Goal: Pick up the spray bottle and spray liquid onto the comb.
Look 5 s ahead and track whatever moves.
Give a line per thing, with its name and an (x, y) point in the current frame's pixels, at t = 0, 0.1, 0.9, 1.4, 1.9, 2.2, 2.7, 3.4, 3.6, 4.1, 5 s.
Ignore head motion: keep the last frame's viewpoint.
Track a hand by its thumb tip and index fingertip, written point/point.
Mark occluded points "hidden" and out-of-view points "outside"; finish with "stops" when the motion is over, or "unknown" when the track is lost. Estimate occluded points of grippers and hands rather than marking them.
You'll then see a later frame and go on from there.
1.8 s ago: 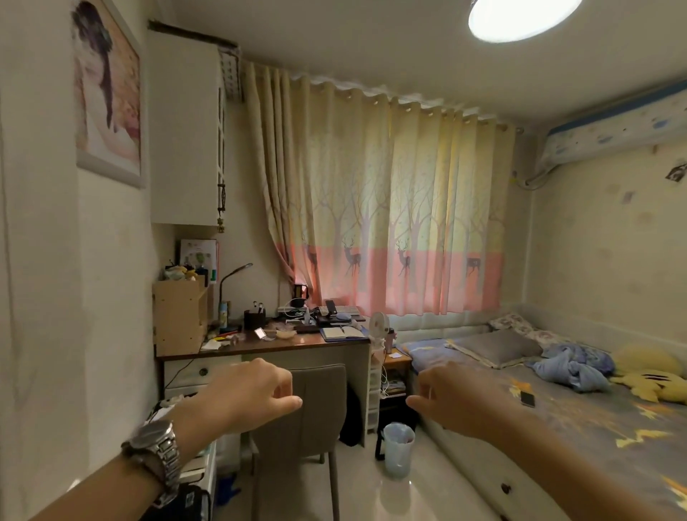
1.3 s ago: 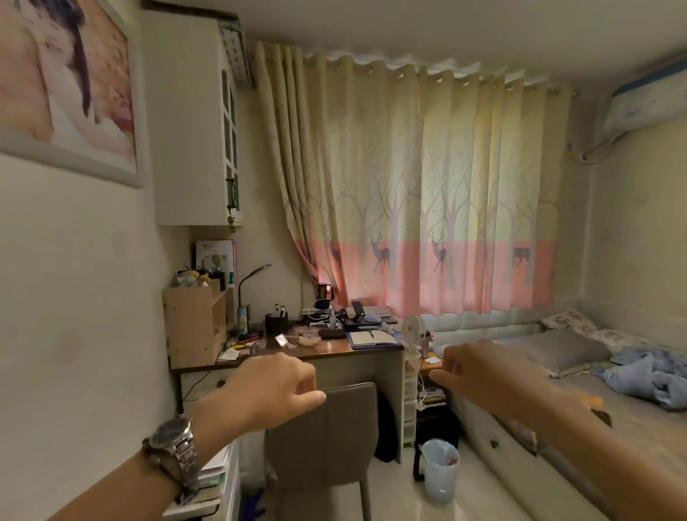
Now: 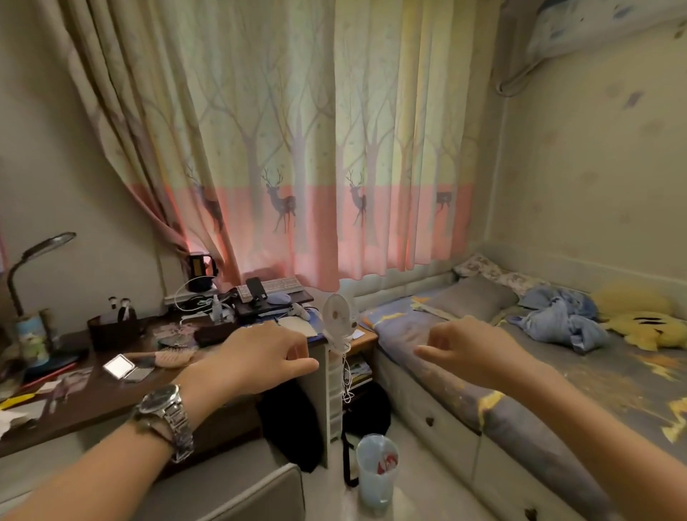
left hand: (323, 360)/(308, 361) (333, 331)/(320, 334) (303, 274)/(295, 279) (271, 267)/(264, 272) (246, 260)/(240, 265) (241, 261)/(236, 266) (232, 267)/(228, 271) (217, 314)/(211, 317) (208, 322)/(203, 324) (188, 331)/(184, 335) (187, 330)/(183, 334)
right hand: (412, 344)/(441, 357) (417, 317)/(445, 328) (343, 262)/(350, 266) (306, 262)/(313, 265) (279, 255)/(285, 257) (274, 256)/(278, 259) (258, 259)/(262, 262) (244, 312)/(248, 313) (237, 320)/(242, 321) (206, 326)/(213, 327) (204, 319)/(210, 321)

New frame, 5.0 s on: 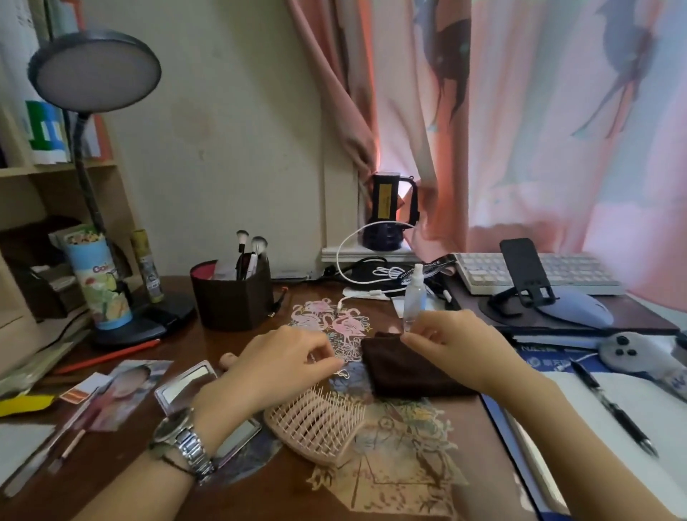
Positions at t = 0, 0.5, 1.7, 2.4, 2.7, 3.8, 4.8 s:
small clear spray bottle: (414, 298) (414, 298) (415, 297) (413, 270) (396, 309) (379, 431) (408, 391)
left hand: (351, 358)/(337, 362) (343, 358)/(334, 362) (369, 321)/(362, 320) (353, 330)/(348, 328) (353, 340)/(346, 344) (189, 456)/(195, 445) (197, 461)/(201, 449)
right hand: (400, 334)/(414, 344) (403, 352)/(414, 358) (406, 301)/(415, 262) (406, 270)/(426, 232) (385, 297)/(405, 246) (347, 435)/(334, 377) (380, 395)/(375, 342)

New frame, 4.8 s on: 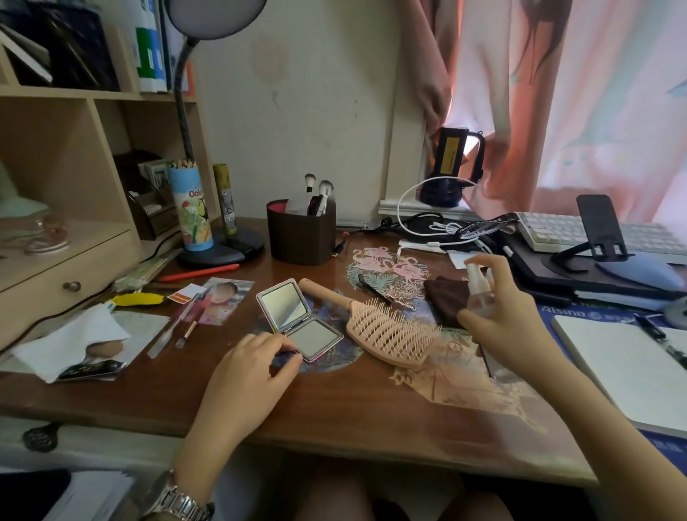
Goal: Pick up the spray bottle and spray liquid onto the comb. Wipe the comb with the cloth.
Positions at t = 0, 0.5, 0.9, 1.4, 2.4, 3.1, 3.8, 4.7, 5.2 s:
small clear spray bottle: (485, 314) (482, 318) (434, 335) (416, 345) (508, 291) (468, 241) (460, 249) stops
left hand: (300, 349)/(300, 342) (299, 348)/(298, 341) (298, 347)/(298, 343) (296, 347)/(296, 346) (367, 291)/(367, 291) (398, 274)/(393, 277) (393, 274)/(385, 278) (377, 279)/(374, 281) (352, 314)/(365, 298)
right hand: (463, 312)/(464, 265) (459, 315)/(463, 276) (408, 333)/(399, 280) (380, 341)/(387, 294) (496, 267)/(503, 231) (458, 231)/(473, 201) (453, 244)/(465, 216) (459, 303)/(461, 290) (454, 328)/(451, 308)

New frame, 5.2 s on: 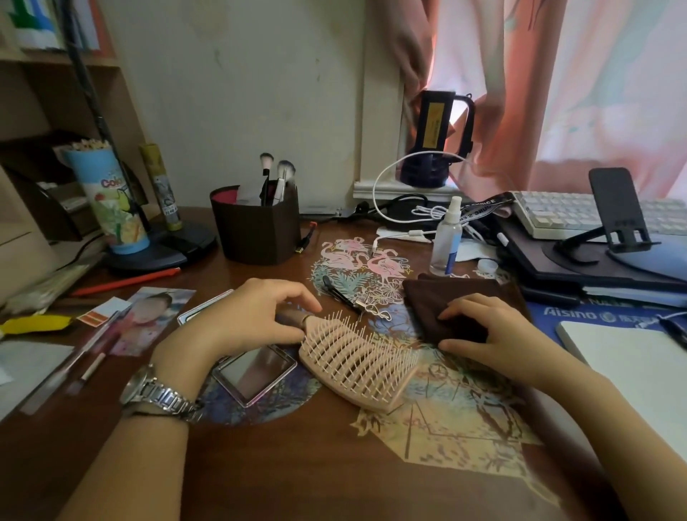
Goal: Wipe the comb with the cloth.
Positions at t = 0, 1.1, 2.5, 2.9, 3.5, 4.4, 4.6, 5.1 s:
beige vented comb (hairbrush): (352, 359) (399, 372) (407, 376) (410, 394) (413, 367) (413, 341) (417, 348) (417, 357)
dark brown cloth: (453, 307) (453, 307) (453, 307) (453, 307) (457, 306) (453, 311) (448, 316) (451, 333)
left hand: (307, 334)/(324, 314) (347, 354)/(356, 333) (348, 357)/(362, 339) (350, 360)/(368, 353) (357, 359)/(370, 342) (375, 355)/(371, 333) (378, 359)/(376, 336) (373, 355)/(374, 332)
right hand: (438, 344)/(435, 317) (447, 343)/(438, 317) (450, 341)/(443, 320) (451, 339)/(444, 321) (459, 313)/(452, 302) (447, 334)/(437, 319) (439, 336)/(435, 330) (450, 331)/(433, 315)

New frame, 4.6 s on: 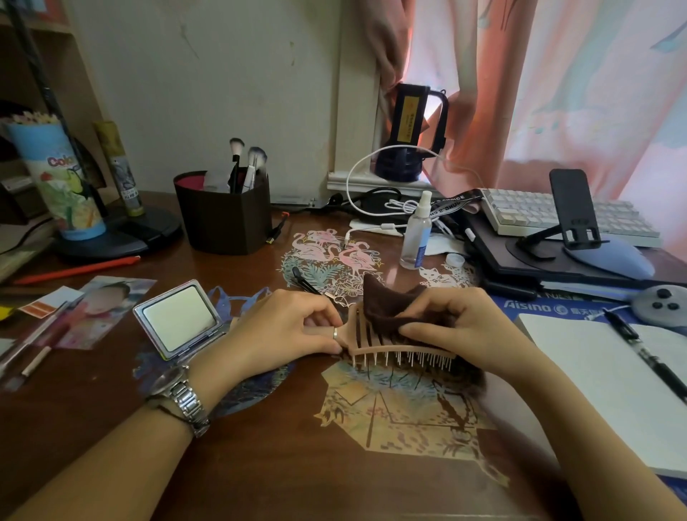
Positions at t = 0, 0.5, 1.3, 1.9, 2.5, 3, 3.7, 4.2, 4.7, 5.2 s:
beige vented comb (hairbrush): (383, 339) (383, 349) (379, 352) (384, 350) (386, 352) (377, 351) (396, 348) (417, 349) stops
dark brown cloth: (412, 308) (415, 325) (392, 320) (409, 323) (412, 324) (391, 320) (414, 321) (435, 321) stops
left hand: (345, 351)/(344, 328) (340, 346)/(342, 324) (343, 341)/(342, 326) (338, 342)/(339, 324) (340, 343)/(344, 323) (342, 342)/(344, 323) (338, 342)/(340, 325) (362, 351)/(364, 322) (315, 344)/(316, 322) (321, 340)/(324, 319)
right hand: (404, 328)/(401, 322) (415, 323)/(399, 307) (384, 332)/(364, 329) (398, 336)/(376, 329) (405, 339)/(383, 335) (382, 339)/(356, 333) (405, 347)/(383, 331) (430, 352)/(411, 336) (422, 343)/(407, 337) (414, 342)/(405, 330)

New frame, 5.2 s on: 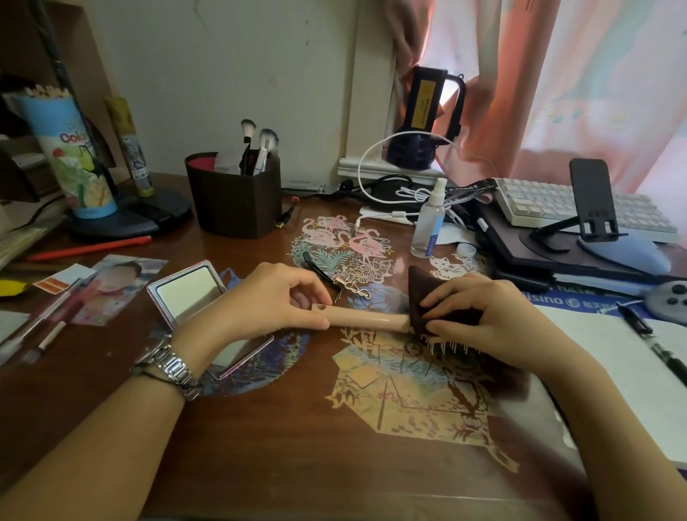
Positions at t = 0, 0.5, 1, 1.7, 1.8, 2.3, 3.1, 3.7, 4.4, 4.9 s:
beige vented comb (hairbrush): (428, 337) (358, 319) (344, 319) (512, 324) (513, 325) (520, 328) (516, 325) (349, 325) (349, 322) hidden
dark brown cloth: (451, 312) (425, 314) (411, 327) (387, 330) (386, 330) (399, 329) (390, 330) (432, 328) stops
left hand: (333, 324)/(336, 304) (343, 327)/(345, 306) (334, 329)/(340, 305) (339, 336)/(339, 309) (339, 335)/(341, 308) (343, 336)/(327, 304) (340, 336)/(327, 302) (345, 335)/(349, 301) (368, 339)/(380, 291) (386, 331)/(399, 294)
right hand: (426, 329)/(417, 317) (399, 317)/(388, 311) (404, 321)/(392, 293) (377, 333)/(364, 309) (371, 334)/(357, 307) (381, 334)/(362, 309) (375, 335)/(351, 309) (454, 292)/(448, 277) (470, 311)/(490, 291) (461, 324)/(465, 293)

